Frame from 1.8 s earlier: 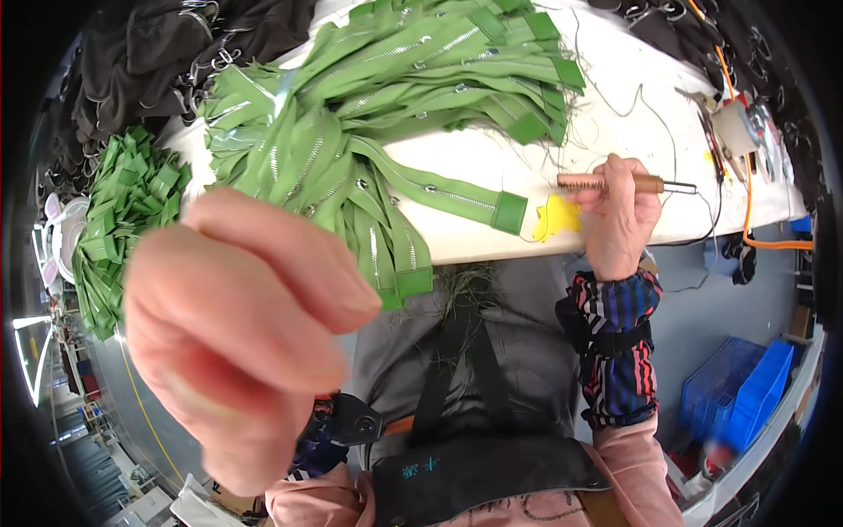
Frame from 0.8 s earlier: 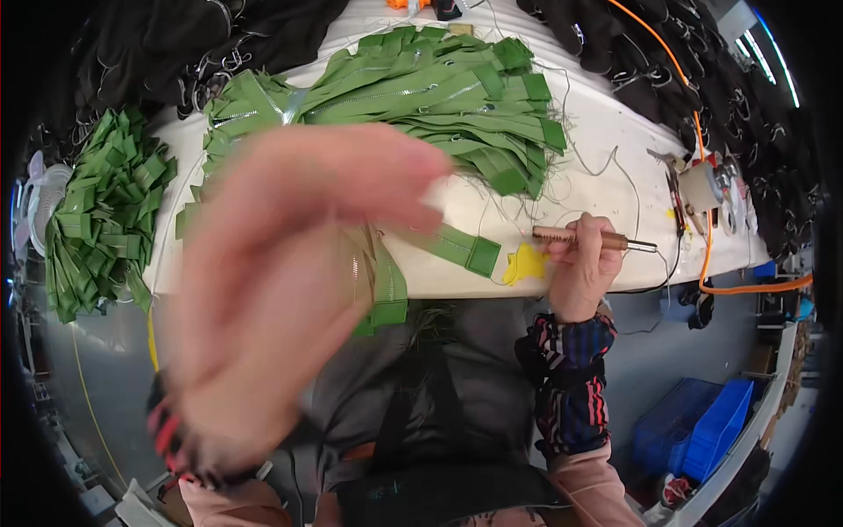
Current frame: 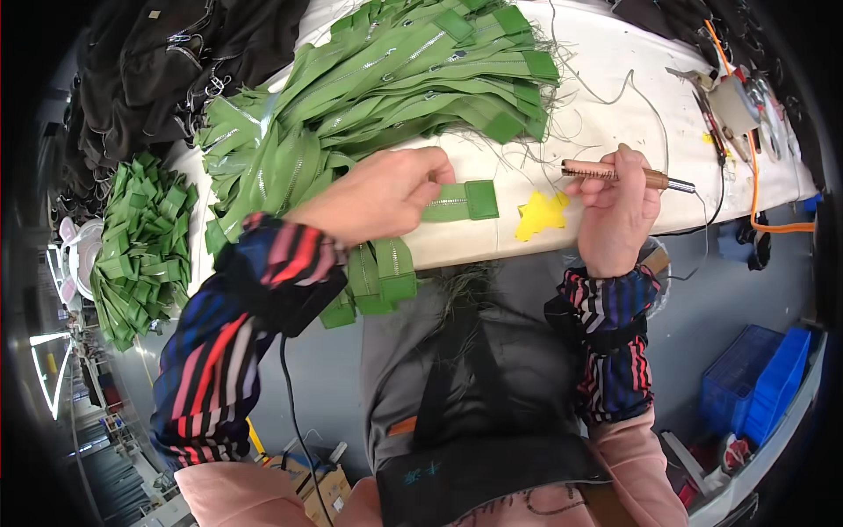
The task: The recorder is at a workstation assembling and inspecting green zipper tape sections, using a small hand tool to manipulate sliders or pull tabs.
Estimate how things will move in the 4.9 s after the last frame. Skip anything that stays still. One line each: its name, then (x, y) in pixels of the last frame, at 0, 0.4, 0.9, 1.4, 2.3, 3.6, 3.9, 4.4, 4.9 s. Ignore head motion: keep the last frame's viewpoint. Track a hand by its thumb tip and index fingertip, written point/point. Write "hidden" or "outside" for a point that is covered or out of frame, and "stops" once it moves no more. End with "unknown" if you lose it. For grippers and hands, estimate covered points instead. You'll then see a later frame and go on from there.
wooden-handled heated thread trimming tool: (626, 175) (621, 174) (593, 181) (579, 181) (579, 182) (591, 167) (586, 167) (586, 167) (612, 177)
green zipper with end tab: (441, 203) (414, 192) (496, 201) (493, 204) (496, 203) (494, 206) (493, 208) (494, 208) (471, 208)
left hand: (436, 187)/(441, 180) (480, 227)/(498, 208) (484, 204)/(478, 202) (484, 200)/(476, 199) (487, 198)/(478, 198) (495, 165)/(487, 169) (499, 166)/(491, 170) (498, 164)/(491, 170) (461, 222)/(454, 206)
right hand: (626, 150)/(607, 161) (619, 149)/(602, 161) (562, 162)/(559, 180) (540, 171)/(543, 192) (539, 171)/(543, 191) (556, 147)/(557, 166) (551, 148)/(554, 166) (549, 150)/(553, 168) (606, 150)/(589, 163)

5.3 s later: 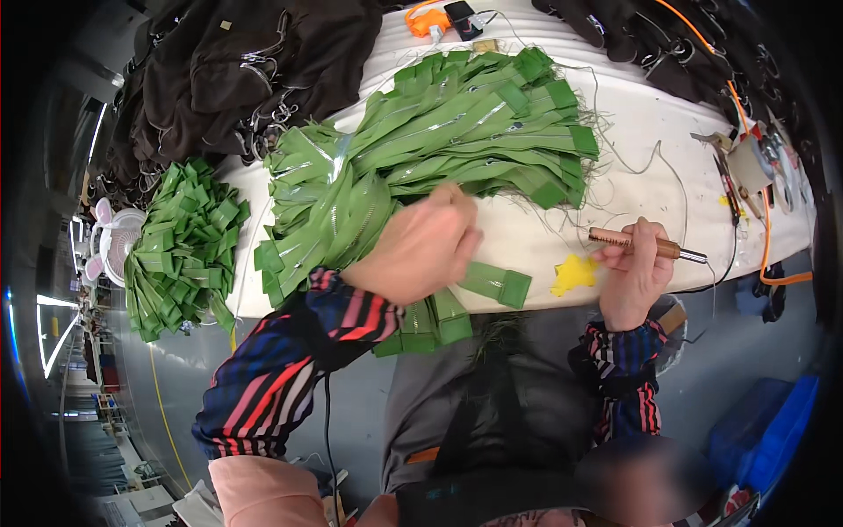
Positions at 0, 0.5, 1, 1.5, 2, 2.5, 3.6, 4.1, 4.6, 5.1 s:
wooden-handled heated thread trimming tool: (647, 244) (648, 248) (648, 247) (651, 245) (611, 247) (587, 247) (636, 236) (610, 232) (602, 231) (602, 232)
green zipper with end tab: (478, 278) (460, 320) stops
green zipper with end tab: hidden (462, 235) (453, 209) (454, 220) (452, 217) (452, 217) (449, 215) (440, 210) stops
left hand: (474, 233)/(462, 225) (426, 271)/(464, 240) (499, 258)/(513, 215) (515, 272)/(515, 258) (499, 257)/(495, 254) (507, 257)/(496, 254) (523, 257)/(527, 235) (525, 227)/(518, 231) stops
right hand: (644, 220)/(629, 230) (650, 226)/(633, 235) (648, 222)/(634, 233) (650, 220)/(633, 229) (590, 225)/(584, 238) (556, 237)/(556, 247) (637, 213)/(621, 224) (580, 214)/(582, 227) (572, 216)/(575, 227) (572, 216)/(575, 227)

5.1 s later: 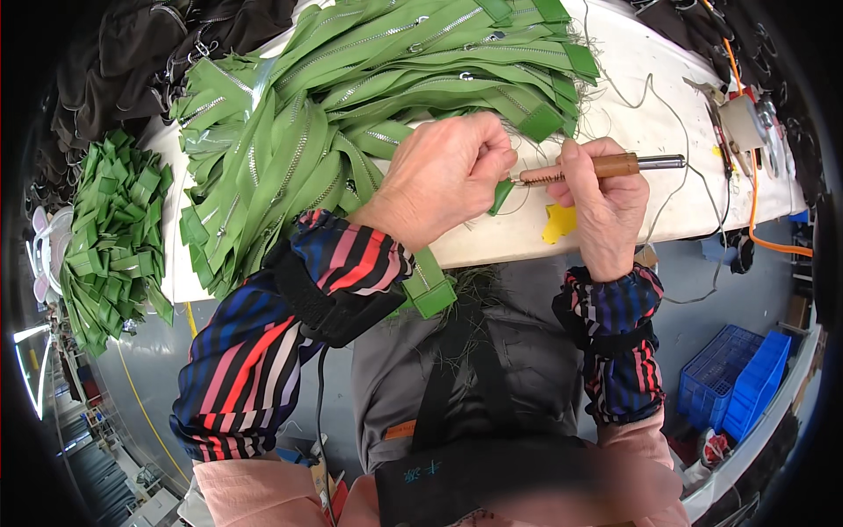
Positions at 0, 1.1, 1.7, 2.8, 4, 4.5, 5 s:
wooden-handled heated thread trimming tool: (601, 167) (642, 184) (648, 185) (652, 186) (597, 181) (597, 181) (591, 192)
green zipper with end tab: hidden (450, 163) (429, 199) (417, 168) (390, 156) stops
left hand: (502, 154)/(489, 161) (429, 173)/(424, 153) (423, 176)/(419, 162) (472, 243)/(488, 186) (489, 183)/(481, 191) stops
right hand: (563, 147)/(565, 160) (643, 155)/(622, 165) (653, 161)/(632, 170) (656, 161)/(636, 169) (558, 163)/(561, 178) (562, 162)/(557, 181) unknown

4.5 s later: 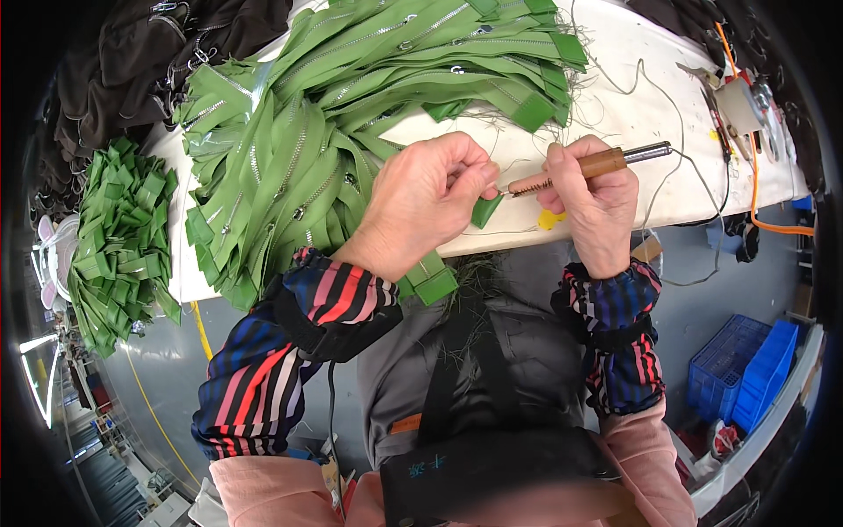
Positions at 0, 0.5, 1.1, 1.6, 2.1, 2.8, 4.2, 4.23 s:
wooden-handled heated thread trimming tool: (590, 166) (585, 177) (578, 192) (572, 190) (596, 185) (630, 191) stops
green zipper with end tab: (386, 150) (386, 150) (381, 147) (378, 146) (391, 150) (379, 279) hidden hidden
left hand: (488, 172)/(480, 181) (488, 171)/(482, 182) (475, 187)/(467, 199) (479, 186)/(471, 198) (461, 224)/(463, 226) (403, 177)/(389, 172) (394, 106)/(398, 88) (390, 114)/(400, 90)

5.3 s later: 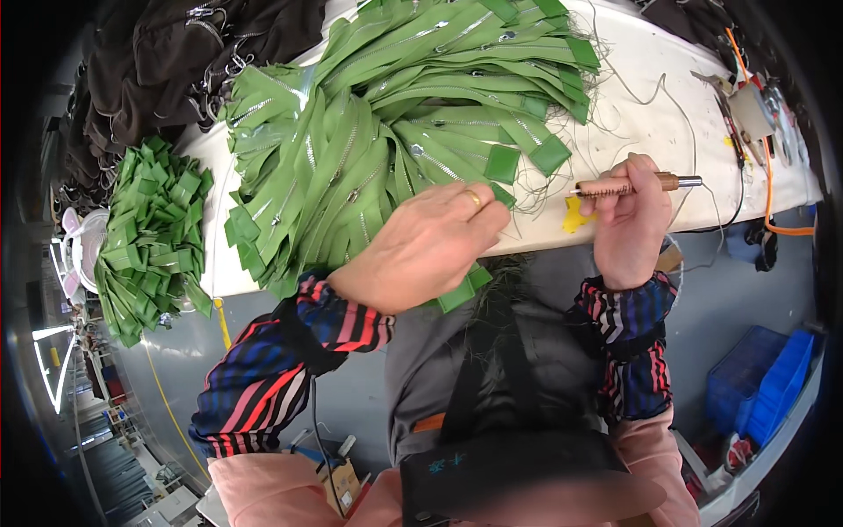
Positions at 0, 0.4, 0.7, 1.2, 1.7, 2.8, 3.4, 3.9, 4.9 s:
wooden-handled heated thread trimming tool: (636, 184) (587, 193) (577, 193) (575, 194) (582, 193) (635, 184) (629, 189) (633, 190) (618, 188)
green zipper with end tab: (432, 169) (420, 165) (418, 164) (418, 163) (419, 162) (504, 208) stops
left hand: (479, 235)/(492, 219) (476, 216)/(476, 210) (477, 212)/(475, 207) (479, 211)/(474, 208) (473, 216)/(472, 214) (508, 187)/(502, 182) (505, 194)/(499, 183) (511, 192)/(506, 185) (501, 179)/(492, 180)
right hand: (637, 161)/(621, 172) (558, 174)/(555, 190) (536, 183)/(540, 198) (532, 186)/(537, 199) (544, 180)/(545, 194) (634, 158)/(614, 170) (618, 162)/(602, 177) (628, 162)/(610, 174) unknown

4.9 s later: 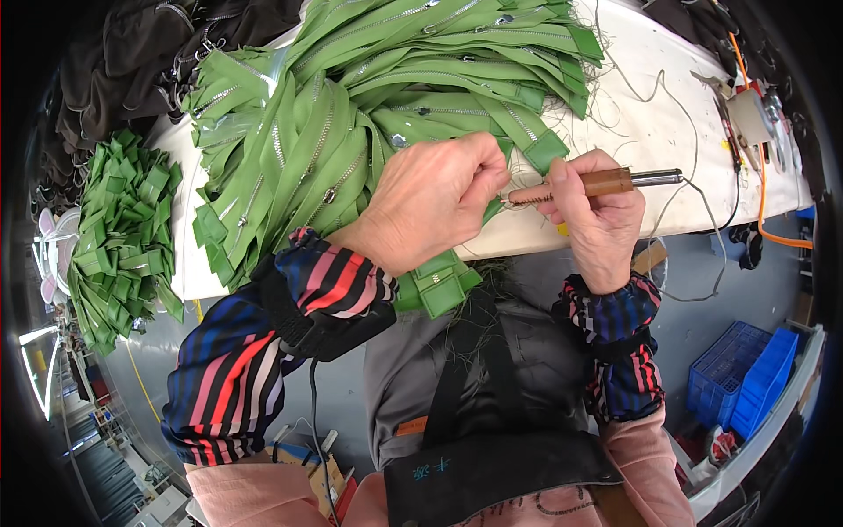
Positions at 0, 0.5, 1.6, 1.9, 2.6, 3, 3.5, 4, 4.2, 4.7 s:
wooden-handled heated thread trimming tool: (619, 190) (611, 188) (630, 186) (635, 186) (634, 186) (635, 186) (621, 185) (588, 180) stops
green zipper with end tab: (491, 209) (489, 215) (465, 279) stops
green zipper with end tab: (428, 134) (428, 134) (475, 179) (442, 194) (487, 220) (493, 214) (483, 222) stops
left hand: (492, 175)/(481, 175) (483, 199)/(479, 199) (423, 194)/(446, 172) (435, 176)/(441, 170) (471, 247)/(492, 206) (482, 220)/(477, 208) (477, 200)/(467, 200) (485, 197)/(471, 196) stops

